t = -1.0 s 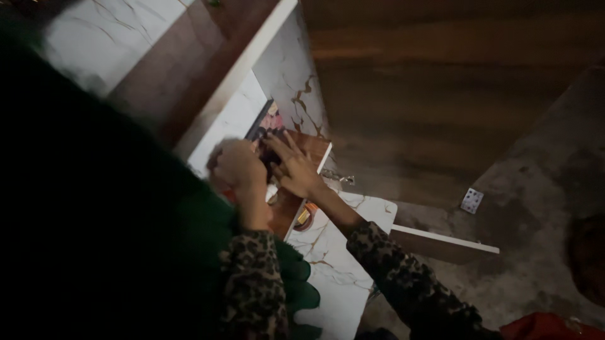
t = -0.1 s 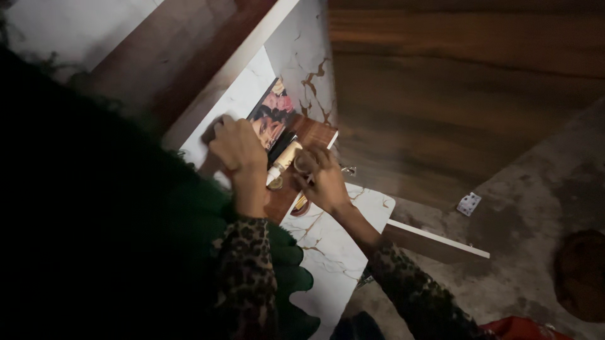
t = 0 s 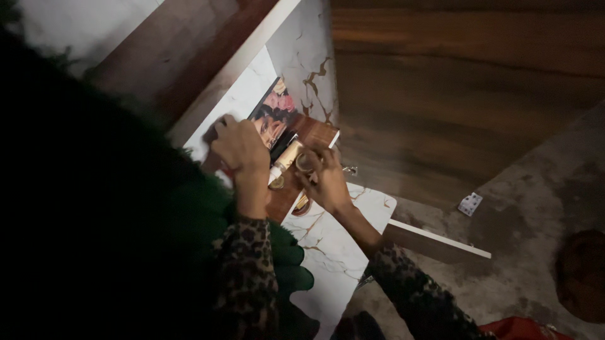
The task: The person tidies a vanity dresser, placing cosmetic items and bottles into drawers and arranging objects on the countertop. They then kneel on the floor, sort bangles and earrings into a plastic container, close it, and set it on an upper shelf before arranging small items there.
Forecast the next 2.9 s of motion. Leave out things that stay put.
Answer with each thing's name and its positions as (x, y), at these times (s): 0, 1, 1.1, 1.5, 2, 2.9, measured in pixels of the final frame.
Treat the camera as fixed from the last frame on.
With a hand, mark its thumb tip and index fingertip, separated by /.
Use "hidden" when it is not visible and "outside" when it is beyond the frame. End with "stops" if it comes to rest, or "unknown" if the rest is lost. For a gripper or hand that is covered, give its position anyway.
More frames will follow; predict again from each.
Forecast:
small round clear jar: (306, 161) (318, 128) stops
cream cosmetic tube with white cap: (285, 161) (280, 162) (278, 161) (293, 104) stops
black cosmetic tube: (285, 145) (285, 145) (285, 145) (285, 145) (281, 147) (284, 124)
right hand: (299, 175)/(305, 150) (290, 173)/(277, 158) (290, 169)/(278, 154) (293, 114)/(295, 97) (296, 138)/(282, 120) (285, 147)/(289, 127)

